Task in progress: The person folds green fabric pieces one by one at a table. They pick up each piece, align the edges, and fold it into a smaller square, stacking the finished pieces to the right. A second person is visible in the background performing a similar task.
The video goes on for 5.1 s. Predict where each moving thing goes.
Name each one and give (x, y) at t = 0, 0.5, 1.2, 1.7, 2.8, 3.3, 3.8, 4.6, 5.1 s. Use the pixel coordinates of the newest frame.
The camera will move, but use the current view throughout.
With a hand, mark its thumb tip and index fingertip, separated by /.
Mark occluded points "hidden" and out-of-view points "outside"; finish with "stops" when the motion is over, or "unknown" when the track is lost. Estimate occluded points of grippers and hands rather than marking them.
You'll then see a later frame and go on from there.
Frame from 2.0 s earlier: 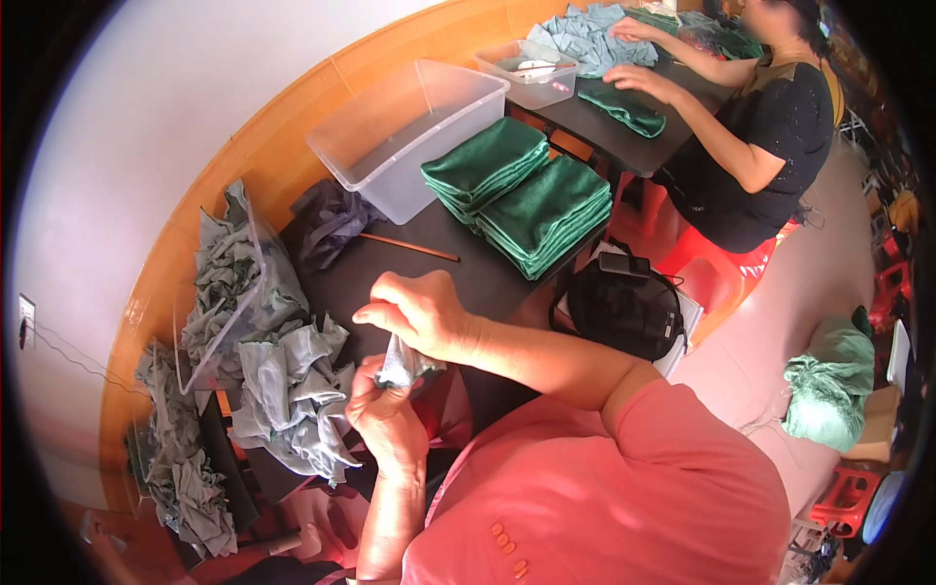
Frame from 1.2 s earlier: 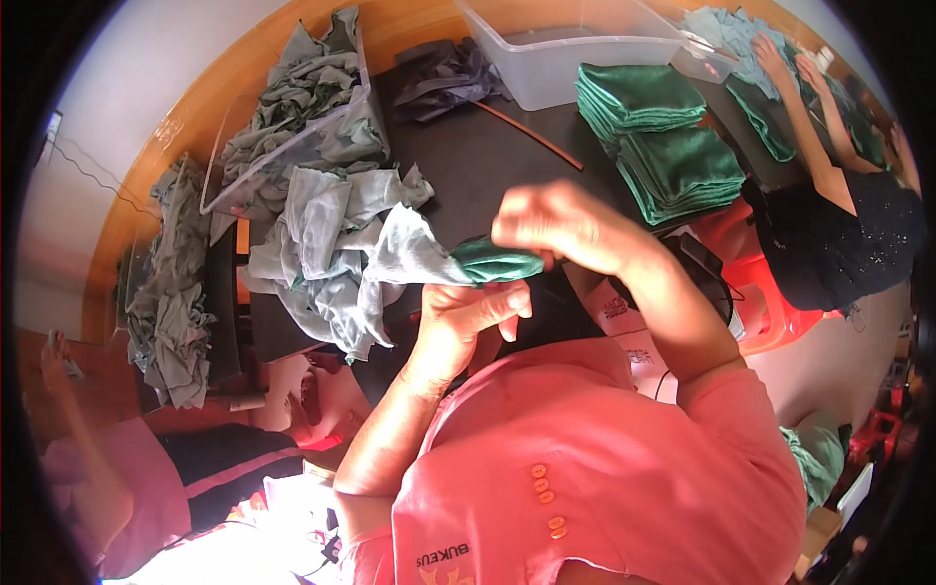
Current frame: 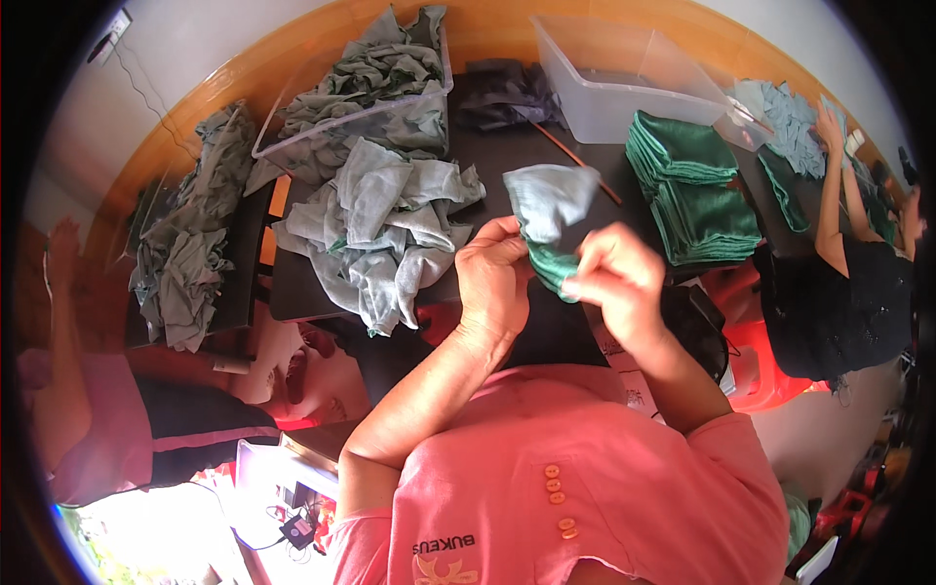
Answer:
green satin pouch with grey reverse: (551, 227) (533, 262) (547, 283) (538, 210) (595, 311) (512, 237) (540, 265) (547, 249) (561, 264)
left hand: (528, 235)/(527, 218) (517, 246)/(524, 213) (551, 267)/(556, 240) (522, 212)/(534, 194) (623, 359)/(609, 360) (565, 290)/(558, 292) (593, 330)/(577, 339) (573, 286)/(568, 293) (578, 308)/(581, 318)
right hand: (569, 283)/(589, 272) (544, 329)/(560, 325) (569, 257)/(565, 259) (530, 235)/(538, 225) (472, 205)/(492, 202) (533, 226)/(542, 238) (548, 225)/(570, 243) (557, 220)/(581, 245) (565, 218)/(576, 239)

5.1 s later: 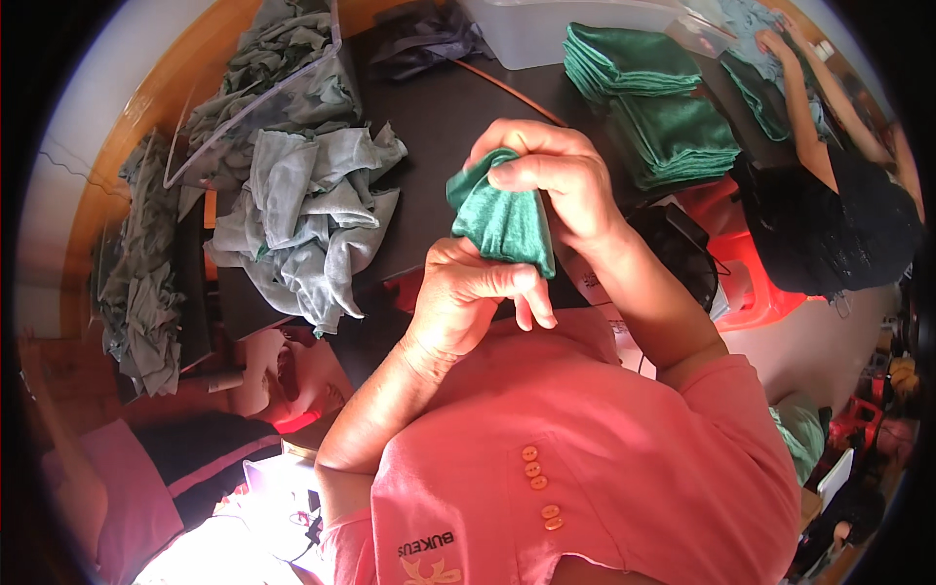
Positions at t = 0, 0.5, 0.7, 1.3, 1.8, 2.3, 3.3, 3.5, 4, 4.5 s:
green satin pouch with grey reverse: (502, 216) (533, 239) (524, 236) (523, 205) (504, 233) (524, 274) (545, 256) (550, 225) (522, 214) (544, 186)
left hand: (530, 266)/(538, 275) (558, 293)/(541, 338) (572, 313)/(567, 318) (490, 217)/(518, 220) (481, 229)/(478, 214) (518, 274)/(508, 248) (530, 257)/(544, 233) (517, 232)/(543, 230) (490, 187)/(527, 197) (546, 223)/(536, 202)
right hand: (496, 161)/(516, 183) (464, 184)/(503, 193) (483, 156)/(512, 167) (544, 237)/(553, 223) (538, 290)/(536, 258) (505, 241)/(486, 218) (550, 168)/(550, 171) (559, 117)/(560, 125) (548, 212)/(558, 225) (551, 195)/(595, 208)

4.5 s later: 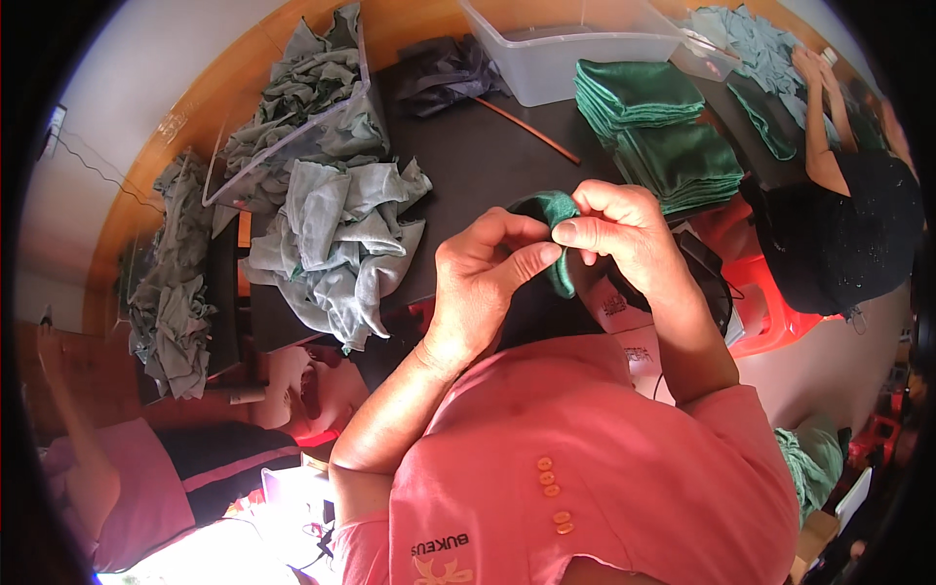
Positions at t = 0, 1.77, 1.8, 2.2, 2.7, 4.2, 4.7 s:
green satin pouch with grey reverse: (553, 219) (529, 252) (528, 255) (532, 203) (502, 124) stops
green satin pouch with grey reverse: hidden hidden hidden hidden (313, 216) (499, 192) (513, 186)
left hand: (554, 254)/(545, 235) (512, 265)/(516, 263) (507, 266)/(513, 265) (378, 260)/(389, 261) (373, 294)/(375, 291) (522, 239)/(504, 225) (518, 236)/(508, 235)
right hand: (558, 228)/(599, 239) (543, 250)/(545, 256) (546, 245)/(545, 241) (568, 162)/(552, 157) (334, 233)/(324, 223) (530, 178)/(538, 182) (539, 194)/(542, 206)

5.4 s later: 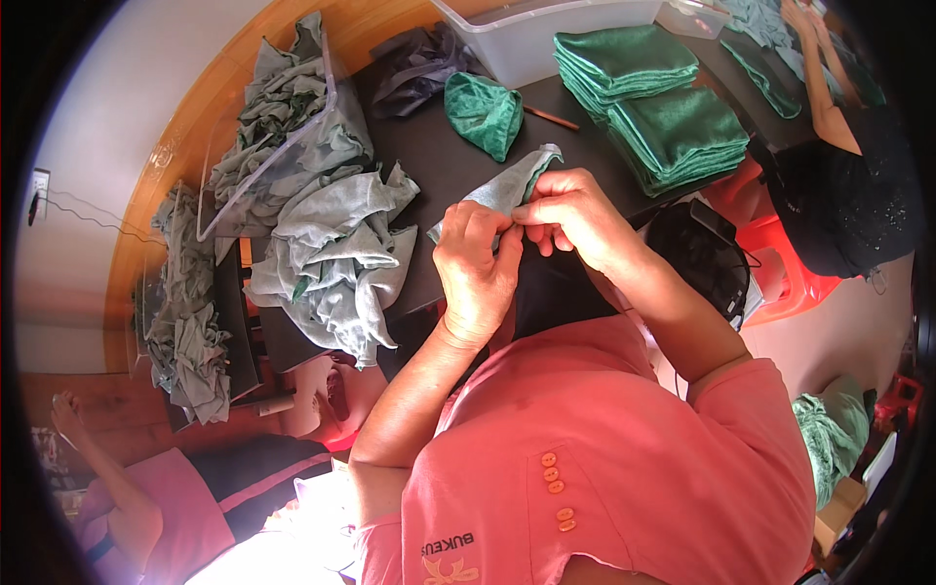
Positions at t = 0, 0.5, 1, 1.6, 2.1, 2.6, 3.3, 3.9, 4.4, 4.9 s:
green satin pouch with grey reverse: (509, 187) (519, 189) (523, 202) (516, 196) (494, 210) (505, 221) (496, 238) (491, 266) (487, 269) (485, 277)
left hand: (513, 225)/(505, 224) (521, 233)/(516, 225) (505, 232)/(501, 225) (500, 236)/(500, 209) (495, 248)/(493, 237) (481, 245)/(494, 215) (478, 254)/(493, 227) (470, 261)/(484, 234) (474, 269)/(488, 248) (461, 277)/(476, 225)
right hand: (520, 210)/(528, 224) (529, 213)/(538, 224) (525, 221)/(533, 229) (521, 229)/(536, 241) (516, 252)/(530, 257) (517, 256)/(532, 266) (500, 279)/(513, 282) (505, 260)/(520, 251) (504, 299)/(514, 290) (499, 260)/(503, 256)

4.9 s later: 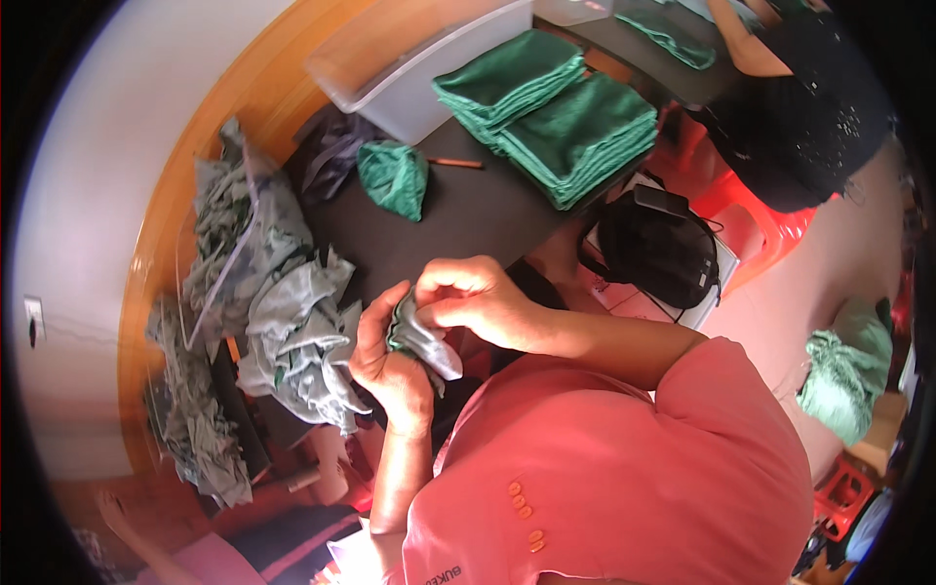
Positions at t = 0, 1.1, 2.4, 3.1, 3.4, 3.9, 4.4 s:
green satin pouch with grey reverse: (420, 336) (380, 269) (413, 332) (416, 324) (426, 320) (453, 302) (432, 292)
left hand: (403, 340)/(399, 291) (379, 276)/(360, 254) (467, 346)/(472, 341) (422, 348)/(430, 343) (449, 341)/(428, 336) (425, 320)/(418, 321) (423, 319)/(420, 304)
right hand: (427, 318)/(428, 314) (392, 303)/(415, 286) (417, 305)/(437, 317) (436, 322)/(455, 322) (446, 325)/(462, 322) (461, 350)/(476, 345) (467, 341)/(479, 330)

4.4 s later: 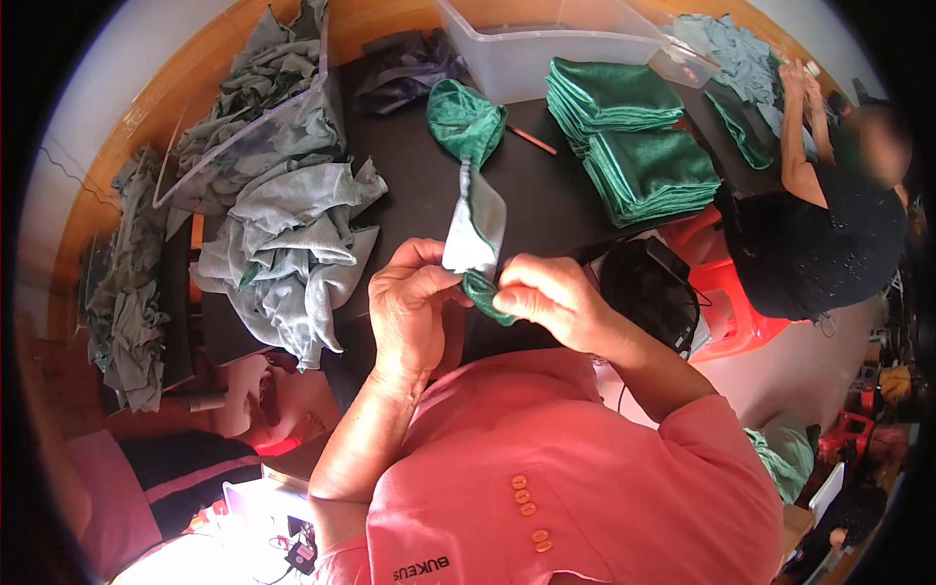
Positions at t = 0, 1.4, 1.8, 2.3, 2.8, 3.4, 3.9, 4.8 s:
green satin pouch with grey reverse: (477, 246) (488, 238) (459, 231) (443, 259) (444, 288) (470, 313) (460, 304) (486, 291)
left hand: (454, 270)/(456, 254) (473, 275)/(464, 263) (441, 252)/(441, 234) (425, 262)/(432, 230) (422, 283)/(432, 263) (433, 309)/(454, 283) (430, 298)/(465, 254) (453, 286)/(477, 249)
right hand: (497, 309)/(508, 304) (495, 290)/(482, 254) (477, 291)/(479, 272) (469, 328)/(468, 302) (491, 254)/(485, 244) (488, 278)/(485, 286) (480, 253)/(470, 253) (492, 246)/(494, 240)

